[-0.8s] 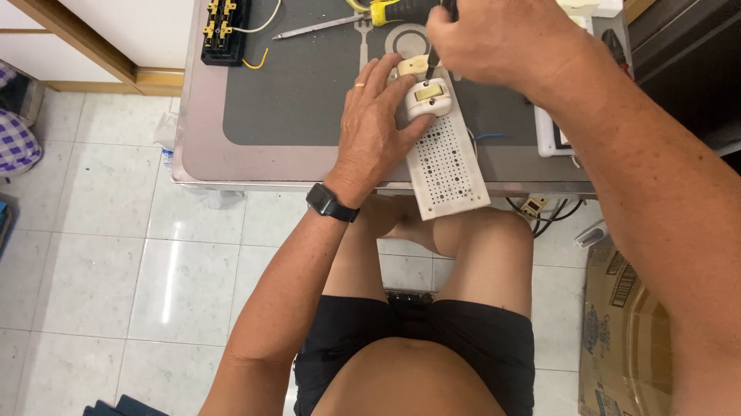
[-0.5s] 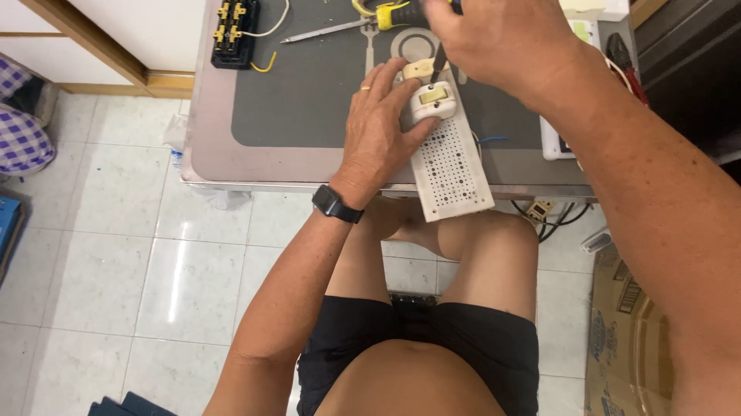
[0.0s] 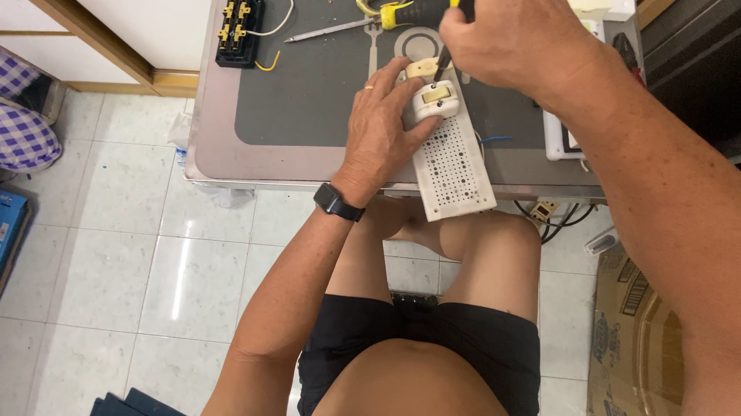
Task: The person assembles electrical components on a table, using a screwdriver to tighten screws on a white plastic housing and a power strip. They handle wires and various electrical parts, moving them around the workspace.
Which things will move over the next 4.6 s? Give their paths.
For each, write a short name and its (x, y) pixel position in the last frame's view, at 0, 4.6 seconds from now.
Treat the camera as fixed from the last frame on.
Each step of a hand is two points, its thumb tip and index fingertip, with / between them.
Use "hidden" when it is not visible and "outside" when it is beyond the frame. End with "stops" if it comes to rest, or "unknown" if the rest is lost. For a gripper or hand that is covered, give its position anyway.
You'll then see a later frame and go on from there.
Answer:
dark screwdriver with blue cap: (446, 55) (433, 22)
right hand: (491, 17)/(488, 46) (438, 28)/(448, 34)

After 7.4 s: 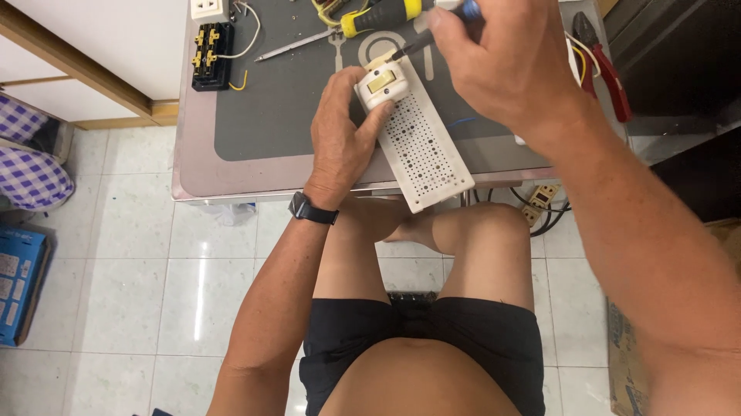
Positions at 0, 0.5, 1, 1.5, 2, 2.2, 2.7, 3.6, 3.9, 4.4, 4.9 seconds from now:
dark screwdriver with blue cap: hidden (434, 91) (447, 84) (463, 121) (454, 82) (465, 84) (471, 93) (447, 101) (443, 105) (472, 91) (489, 98)
white switch with yellow and white wires: (382, 86) (374, 78) (383, 67) outside (195, 111) (214, 104) (213, 91) stops
small cream fuse cover: (381, 60) (393, 58) (403, 47) (399, 60) (401, 58) (400, 58) (400, 58) (406, 58) (387, 27) (288, 45) (265, 79)
left hand: (387, 102)/(370, 77) (372, 91)/(358, 59) (381, 78)/(368, 44) outside (190, 114)/(178, 86) (210, 114)/(200, 85) (193, 101)/(174, 73) (414, 73)/(407, 60) (384, 38)/(381, 48) (307, 42)/(281, 62) (401, 80)/(396, 56)

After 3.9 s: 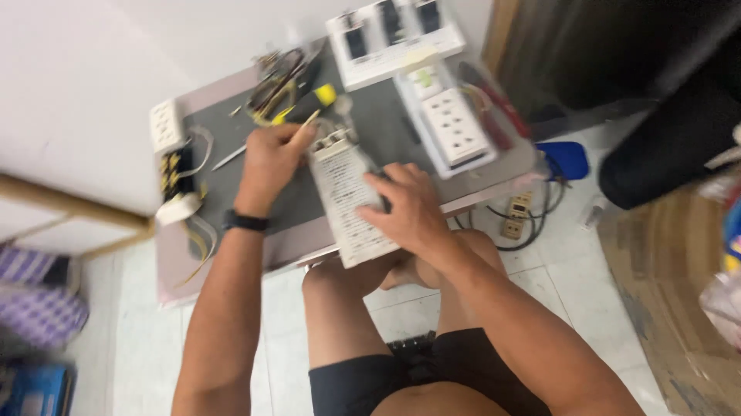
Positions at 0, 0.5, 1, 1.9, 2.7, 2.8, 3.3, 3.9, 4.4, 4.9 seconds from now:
white perforated mounting board: (351, 199) (347, 199) (356, 199) (359, 216) (366, 215) stops
dark screwdriver with blue cap: (373, 168) (384, 155) (390, 161) hidden (298, 118) (294, 99) hidden hidden hidden (331, 122)
small cream fuse cover: (310, 120) (235, 155) (222, 187) stops
left hand: (310, 129)/(312, 136) (250, 148)/(233, 169) (328, 159)/(319, 143) (342, 173)/(332, 154) (342, 169)/(338, 158) (343, 170)/(337, 155) (343, 172)/(336, 155) (345, 170)/(341, 158) (345, 171)/(340, 155) (344, 172)/(337, 160)
right hand: (361, 210)/(365, 178) (401, 187)/(380, 174) (391, 161)/(389, 146) (325, 125)/(304, 107) (275, 98)/(288, 109) (288, 101)/(303, 102) (303, 113)/(313, 105) (318, 124)/(310, 112) (322, 121)/(310, 112) (324, 122)/(311, 106)

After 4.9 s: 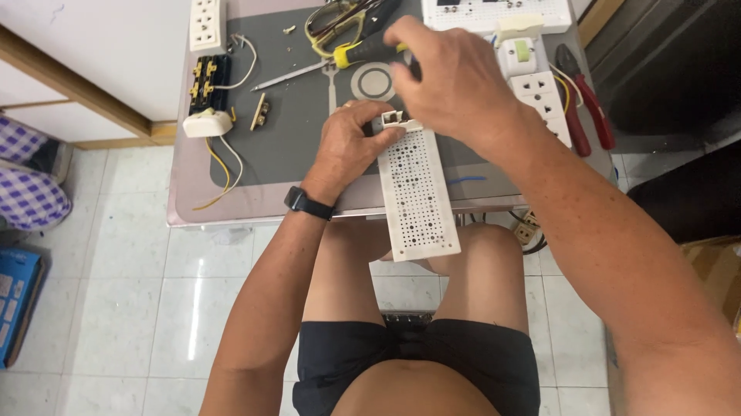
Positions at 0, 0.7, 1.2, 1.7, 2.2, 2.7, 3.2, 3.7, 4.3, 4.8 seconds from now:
white perforated mounting board: (417, 185) (415, 185) (418, 184) (414, 183) (418, 186) (418, 191) (418, 190) (419, 193) (421, 199) (424, 199)
dark screwdriver with blue cap: (415, 69) (406, 75) (406, 69) (407, 75) (418, 77) (477, 101) (444, 115) (442, 108) (419, 91) (409, 82)
left hand: (400, 131)/(395, 116) (402, 131)/(397, 112) (403, 130)/(400, 110) (396, 123)/(395, 93) (401, 131)/(402, 110) (413, 143)/(413, 118) (412, 142)/(412, 117) (408, 141)/(406, 116) (408, 142)/(405, 121) (410, 140)/(413, 119)
right hand: (407, 66)/(397, 43) (400, 75)/(381, 47) (398, 65)/(383, 58) (405, 70)/(385, 47) (408, 72)/(389, 39) (457, 92)/(450, 50) (444, 102)/(437, 69) (418, 96)/(429, 92) (412, 70)/(412, 74) (395, 76)/(393, 76)

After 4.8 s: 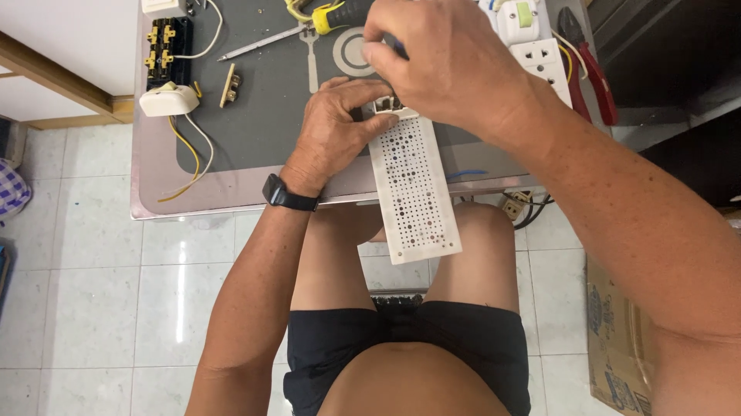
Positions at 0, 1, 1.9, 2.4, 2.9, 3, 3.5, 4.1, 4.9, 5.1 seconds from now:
white perforated mounting board: (412, 181) (409, 178) (411, 178) (408, 170) (410, 160) (413, 160) (411, 173) stops
dark screwdriver with blue cap: (395, 49) (379, 39) (408, 57) (426, 67) (448, 75) (448, 75) (407, 48) hidden hidden (392, 39)
left hand: (396, 117)/(399, 92) (391, 115)/(398, 89) (394, 115)/(399, 93) (392, 109)/(391, 90) stops

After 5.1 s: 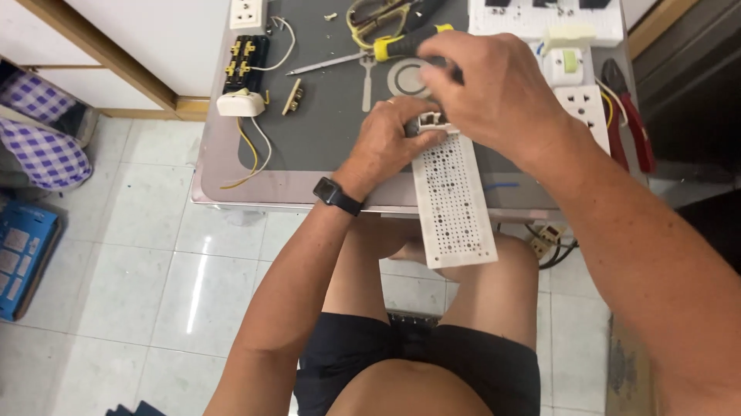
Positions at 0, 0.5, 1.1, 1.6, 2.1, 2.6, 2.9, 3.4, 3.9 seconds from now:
dark screwdriver with blue cap: (452, 73) (456, 91) (452, 95) (454, 92) (451, 94) (446, 98) (448, 98) (454, 93) (464, 94)
right hand: (443, 65)/(424, 52) (457, 59)/(448, 55) (454, 66)/(440, 54) (460, 74)/(432, 49) (449, 65)/(439, 51) (446, 66)/(430, 53) (446, 69)/(431, 53) (463, 86)/(432, 45) (460, 66)/(463, 52)

